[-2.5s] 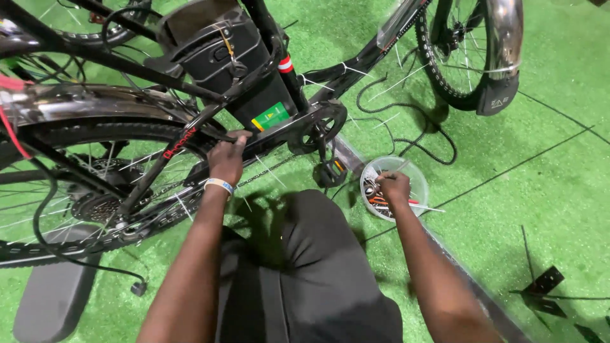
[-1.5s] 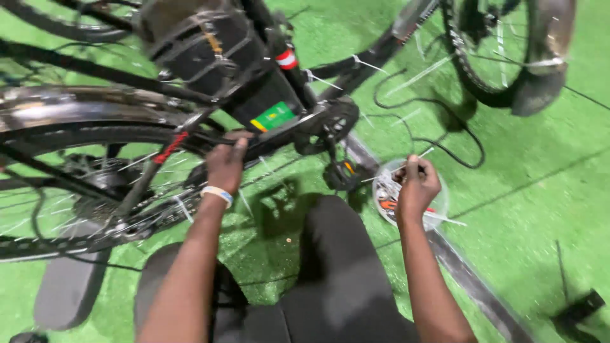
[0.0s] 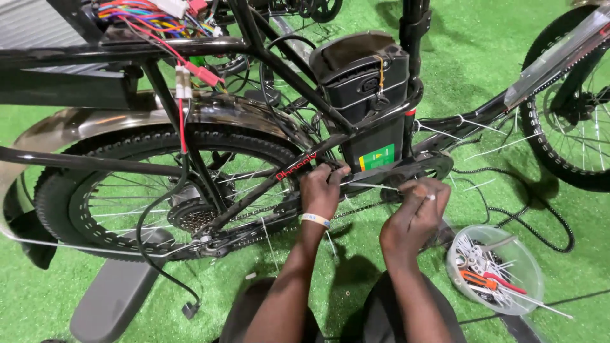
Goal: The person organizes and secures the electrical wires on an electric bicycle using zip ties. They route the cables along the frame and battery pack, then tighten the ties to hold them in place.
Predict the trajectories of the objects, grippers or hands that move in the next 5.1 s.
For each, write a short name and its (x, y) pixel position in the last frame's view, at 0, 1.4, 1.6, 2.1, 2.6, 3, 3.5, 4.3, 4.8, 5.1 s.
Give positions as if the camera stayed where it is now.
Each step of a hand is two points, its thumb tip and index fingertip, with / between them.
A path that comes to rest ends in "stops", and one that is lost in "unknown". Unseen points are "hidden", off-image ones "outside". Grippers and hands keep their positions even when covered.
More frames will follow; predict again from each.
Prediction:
white zip tie: (386, 188) (359, 178) (355, 177) (354, 173) (351, 160) (352, 164) (354, 167) (357, 178) hidden hidden
left hand: (346, 170)/(341, 173) (347, 162)/(340, 179) (344, 164)/(340, 180) (346, 165)/(341, 179) (348, 163)/(344, 174) (350, 163)/(341, 171) (356, 171)/(344, 177) (349, 162)/(346, 166) (359, 171)/(346, 174) (355, 166)/(345, 173)
right hand: (422, 186)/(397, 186) (357, 194)/(358, 177) (357, 192)/(358, 176) (360, 191)/(359, 180) (358, 170)/(358, 161) (362, 164)/(361, 175) (361, 170)/(363, 177) (373, 168)/(375, 166) (370, 170)/(372, 166) (369, 171)/(372, 168)

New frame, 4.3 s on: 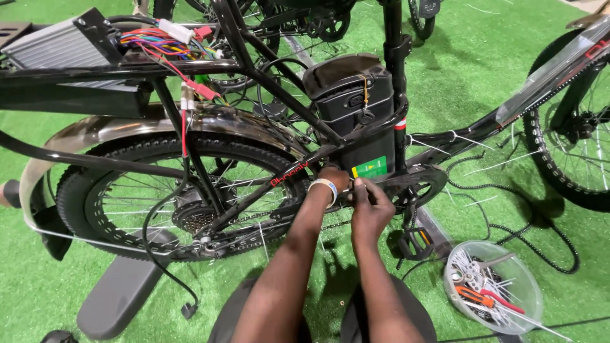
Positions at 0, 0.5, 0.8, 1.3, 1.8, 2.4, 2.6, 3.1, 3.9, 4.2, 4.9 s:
white zip tie: (349, 190) hidden hidden hidden (342, 177) (337, 179) (336, 178) (336, 178) (335, 179) (333, 182) hidden
left hand: (344, 175)/(342, 179) (350, 183)/(339, 186) (345, 179)/(337, 184) (347, 187)/(345, 192) (340, 182)/(336, 187) (338, 188)/(336, 194) (338, 187)/(336, 194) (339, 186)/(336, 194) (327, 187)/(336, 182) (326, 187)/(335, 181) (334, 183)/(336, 182)
right hand: (360, 180)/(362, 178) (358, 182)/(359, 179) (357, 183)/(360, 180) (354, 182)/(357, 180) (343, 179)/(345, 180) (342, 186)/(338, 177) (342, 184)/(340, 175) (342, 186)/(343, 180) (340, 186)/(340, 179) (337, 187)/(337, 180) (342, 185)/(341, 181)

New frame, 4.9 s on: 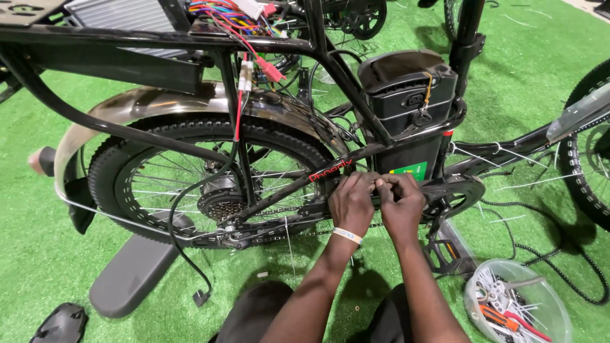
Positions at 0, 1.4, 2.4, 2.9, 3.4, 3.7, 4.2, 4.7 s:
left hand: (372, 181)/(375, 180) (366, 180)/(374, 172) (366, 190)/(374, 184) (372, 186)/(373, 187) (369, 178)/(369, 175) (366, 176)/(371, 172) (373, 167)/(370, 170) (370, 164)/(367, 165)
right hand: (380, 184)/(380, 180) (394, 179)/(397, 181) (383, 189)/(378, 182) (387, 190)/(381, 187) (390, 201)/(376, 191) (388, 205)/(381, 189) (383, 191)/(378, 180) (400, 170)/(396, 163)

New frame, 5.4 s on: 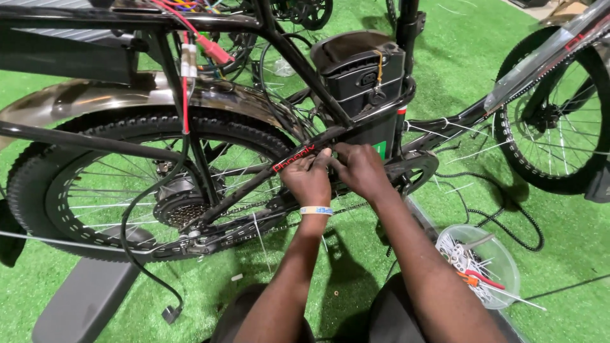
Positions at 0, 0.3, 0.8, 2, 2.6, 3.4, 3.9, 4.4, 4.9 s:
left hand: (326, 155)/(317, 151) (327, 158)/(328, 158) (328, 164)/(333, 159) (326, 165)/(331, 164) (325, 168)/(330, 158) (327, 165)/(330, 159) (327, 163)/(334, 158) (329, 164)/(331, 154) (325, 156)/(333, 164)
right hand: (333, 166)/(340, 166) (341, 160)/(336, 153) (340, 143)/(341, 145) (335, 145)/(339, 148) (333, 152)/(338, 148) (329, 151)/(332, 148) (336, 154)/(337, 147) (339, 149)/(340, 146) (343, 147)/(345, 142)

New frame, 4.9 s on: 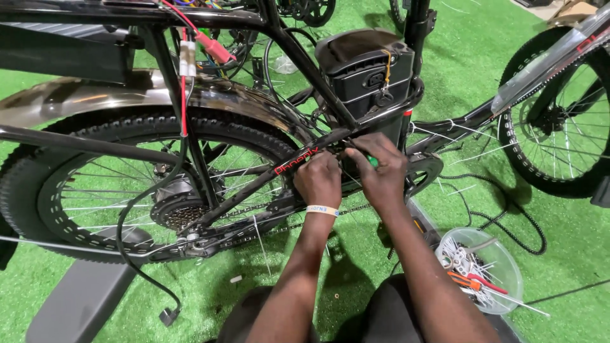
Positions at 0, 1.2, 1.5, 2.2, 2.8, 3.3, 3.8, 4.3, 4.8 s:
white zip tie: (340, 164) (342, 171) (342, 173) (342, 173) (341, 157) (341, 154) (347, 160) (357, 166) (355, 169)
left hand: (327, 158)/(335, 166) (329, 158)/(335, 168) (330, 161)/(334, 166) (325, 165)/(336, 164) (328, 159)/(336, 162) (328, 161)/(334, 162) (337, 156)/(337, 163) (337, 156)/(340, 163) (344, 162)/(336, 168)
right hand: (347, 150)/(349, 145) (354, 147)/(352, 143) (346, 149)/(350, 142) (340, 154)/(348, 144) (343, 171)/(345, 168) (346, 174)/(348, 176) (351, 170)/(343, 171) (368, 176)/(360, 176) (363, 175)/(356, 176)

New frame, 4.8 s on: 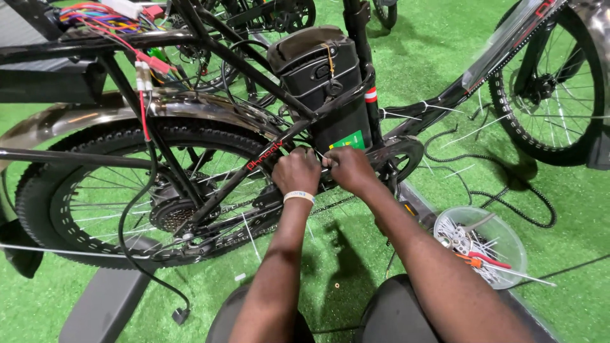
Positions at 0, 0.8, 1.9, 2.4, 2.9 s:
left hand: (310, 153)/(305, 160) (308, 154)/(305, 157) (308, 153)/(303, 158) (308, 151)/(305, 157) (319, 140)/(316, 143)
right hand: (330, 163)/(325, 165) (327, 172)/(320, 176) (332, 154)/(326, 151) (331, 156)/(326, 152) (391, 173)/(392, 175)

